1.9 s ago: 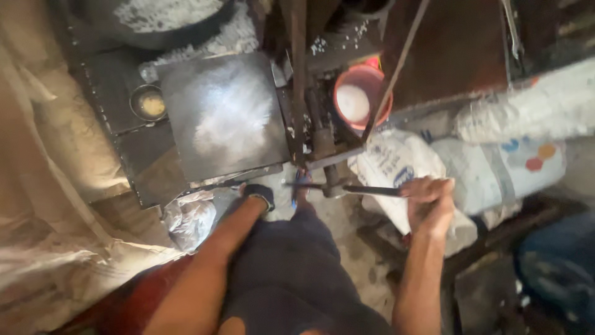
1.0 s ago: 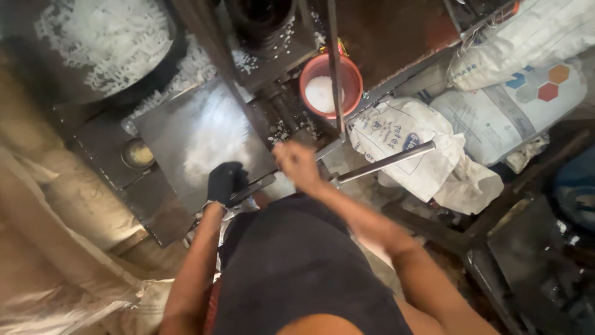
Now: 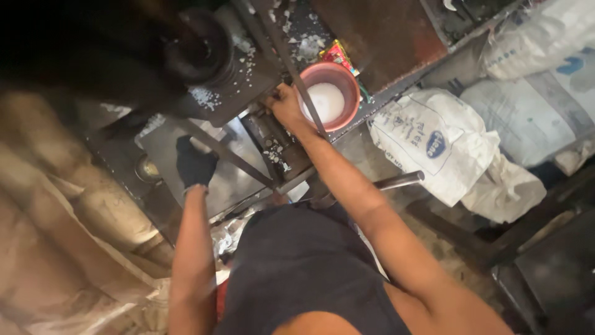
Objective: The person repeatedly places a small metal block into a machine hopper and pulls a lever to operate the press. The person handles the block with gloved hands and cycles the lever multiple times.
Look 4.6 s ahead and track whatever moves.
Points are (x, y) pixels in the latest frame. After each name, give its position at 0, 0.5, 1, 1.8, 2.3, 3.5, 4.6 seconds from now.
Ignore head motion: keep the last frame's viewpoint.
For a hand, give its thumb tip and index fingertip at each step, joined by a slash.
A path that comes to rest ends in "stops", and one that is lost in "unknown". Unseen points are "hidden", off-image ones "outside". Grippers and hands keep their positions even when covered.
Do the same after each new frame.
metal mold block with pins: (202, 144) (188, 172) (169, 176) (165, 176) (165, 176) (177, 167) (185, 185)
flat metal mold plate: hidden (203, 176) (185, 178) (187, 182) (197, 188) hidden hidden
left hand: (217, 153)/(192, 140) (200, 186)/(171, 177) (187, 186)/(157, 178) (175, 206)/(179, 203) (203, 217)/(191, 196) (186, 157)/(182, 147) (211, 198)/(178, 156)
right hand: (264, 98)/(264, 91) (260, 89)/(263, 85) (297, 91)/(299, 89) (178, 195)/(189, 156) (194, 204)/(198, 163) (260, 159)/(258, 151) (262, 155)/(272, 159)

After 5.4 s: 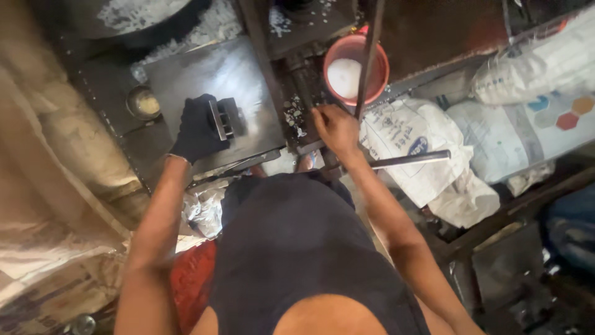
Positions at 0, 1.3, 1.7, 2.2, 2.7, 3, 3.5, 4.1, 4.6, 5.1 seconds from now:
metal mold block with pins: (222, 119) (203, 116) (205, 117) (209, 122) (204, 126) (205, 123) (205, 123) (205, 123) (194, 112) (212, 103)
flat metal mold plate: hidden hidden hidden hidden hidden hidden (262, 64) (243, 109) (232, 119) (231, 107)
white molded plastic piece: hidden (226, 121) (232, 128) (193, 25) hidden hidden hidden hidden hidden hidden
left hand: (230, 138)/(218, 106) (190, 101)/(193, 100) (191, 110)/(193, 105) (223, 146)/(194, 124) (220, 134)/(205, 128) (233, 147)/(223, 146) (275, 63)/(265, 48) (245, 121)/(236, 112) (197, 125)/(190, 111) (230, 122)/(210, 97)
right hand: (315, 111)/(318, 111) (229, 122)/(228, 125) (243, 133)/(242, 136) (216, 53)/(210, 40) (218, 111)/(207, 106) (230, 136)/(221, 124) (320, 111)/(322, 108) (275, 137)/(270, 128) (222, 125)/(241, 104) (293, 125)/(291, 120)

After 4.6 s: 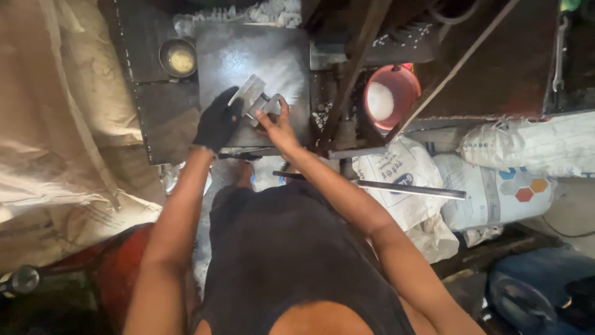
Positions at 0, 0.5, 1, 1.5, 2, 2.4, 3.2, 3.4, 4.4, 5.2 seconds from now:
steel T-bar screw handle: (352, 182) (352, 182) (352, 182) (352, 182) (347, 186) (324, 188) (335, 183) (340, 184) (349, 186) (349, 186)
metal mold block with pins: (250, 94) (268, 90) (320, 50) (320, 55) hidden hidden hidden hidden hidden hidden
flat metal mold plate: (268, 109) (277, 98) (324, 60) hidden hidden hidden hidden hidden hidden hidden
left hand: (240, 106)/(235, 89) (271, 113)/(258, 82) (323, 70)/(305, 41) (329, 73)/(324, 53) (266, 100)/(270, 101) (263, 165)/(261, 162) (258, 200)/(248, 192) (269, 204)/(260, 198) (336, 113)/(339, 112) (339, 117)/(343, 116)
right hand: (259, 113)/(278, 98) (338, 135)/(337, 129) (361, 122)/(364, 120) (358, 127)/(359, 126) (380, 171)/(385, 167) (343, 182)/(345, 174) (454, 151)/(442, 164) (442, 145)/(438, 161) outside outside

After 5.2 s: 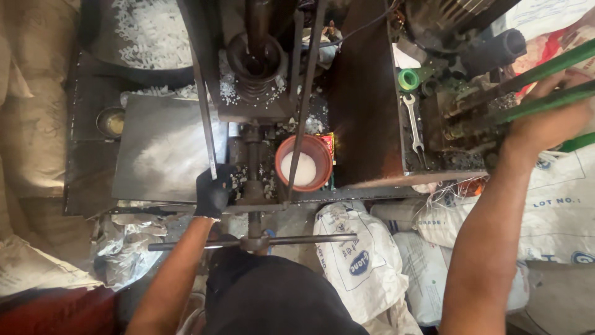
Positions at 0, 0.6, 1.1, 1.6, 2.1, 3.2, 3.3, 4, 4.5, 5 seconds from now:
steel T-bar screw handle: (255, 243) (255, 243) (255, 243) (255, 243) (255, 243) (272, 242) stops
dark press control lever: (502, 151) (501, 156) (512, 162) (519, 152) hidden hidden hidden hidden hidden hidden
left hand: (228, 170)/(234, 169) (227, 171)/(231, 170) (225, 169)/(229, 170) (226, 164)/(231, 164) (205, 221)/(208, 213) (206, 246)/(200, 244) (207, 244)/(202, 241) (166, 179)/(172, 177) (227, 163)/(228, 155) (251, 130)/(248, 124)
right hand: (556, 80)/(552, 85) (564, 79)/(555, 89) (564, 95)/(552, 97) (535, 122)/(539, 133) (567, 148)/(547, 159) (389, 230)/(373, 237) (388, 237)/(370, 245) (168, 232)/(177, 219) (288, 144)/(289, 147) (285, 138)/(281, 137)

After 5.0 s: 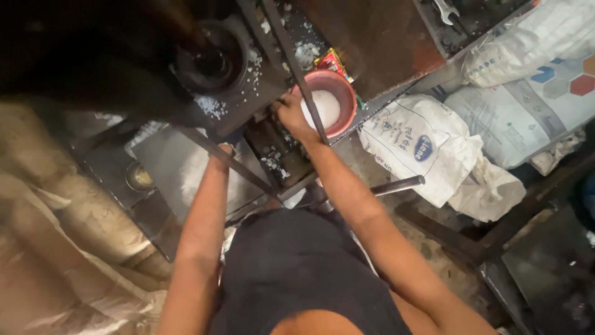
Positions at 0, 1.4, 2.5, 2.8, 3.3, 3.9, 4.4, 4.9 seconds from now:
metal mold block with pins: hidden (168, 183) (168, 183) (187, 177) (194, 191) (200, 182) (207, 180) (203, 187)
flat metal mold plate: hidden (199, 190) (200, 131) hidden hidden hidden hidden hidden
left hand: (238, 116)/(232, 111) (188, 225)/(183, 215) (226, 127)/(219, 127) (191, 189)/(182, 159) (184, 178)/(191, 173) (214, 196)/(187, 157) (210, 192)/(198, 168) (209, 206)/(193, 171)
right hand: (274, 105)/(269, 105) (195, 206)/(199, 165) (274, 157)/(276, 153) (274, 156)/(278, 153) (271, 160)/(276, 157) (264, 159)/(269, 157) stops

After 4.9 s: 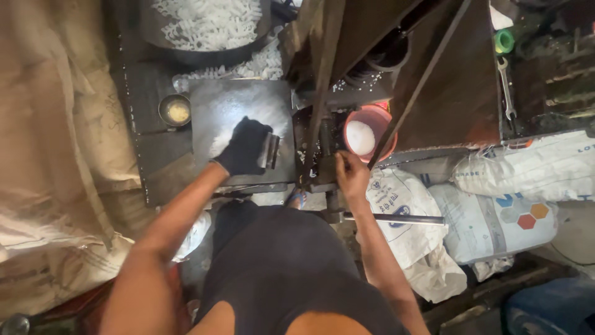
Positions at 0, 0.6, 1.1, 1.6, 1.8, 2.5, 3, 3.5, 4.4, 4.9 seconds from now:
metal mold block with pins: (269, 151) (241, 138) (237, 140) (234, 135) (238, 138) (233, 136) (245, 133) (245, 133) (229, 132) (267, 96)
flat metal mold plate: hidden hidden hidden hidden hidden hidden hidden (280, 127) (245, 140) (277, 104)
white molded plastic piece: hidden (249, 144) (249, 152) (264, 142) (242, 77) hidden hidden hidden hidden hidden
left hand: (265, 170)/(270, 132) (236, 123)/(232, 115) (230, 124)/(228, 117) (215, 149)/(207, 132) (240, 166)/(216, 137) (239, 159)/(226, 154) (297, 109)/(295, 99) (281, 133)/(275, 123) (243, 152)/(222, 126) (273, 117)/(263, 90)
right hand: (338, 154)/(341, 150) (249, 143)/(248, 146) (258, 158)/(256, 160) (270, 138)/(267, 140) (256, 94)/(253, 78) (248, 152)/(242, 136) (343, 150)/(344, 148) (325, 156)/(327, 153) (250, 144)/(257, 132) (329, 144)/(332, 145)

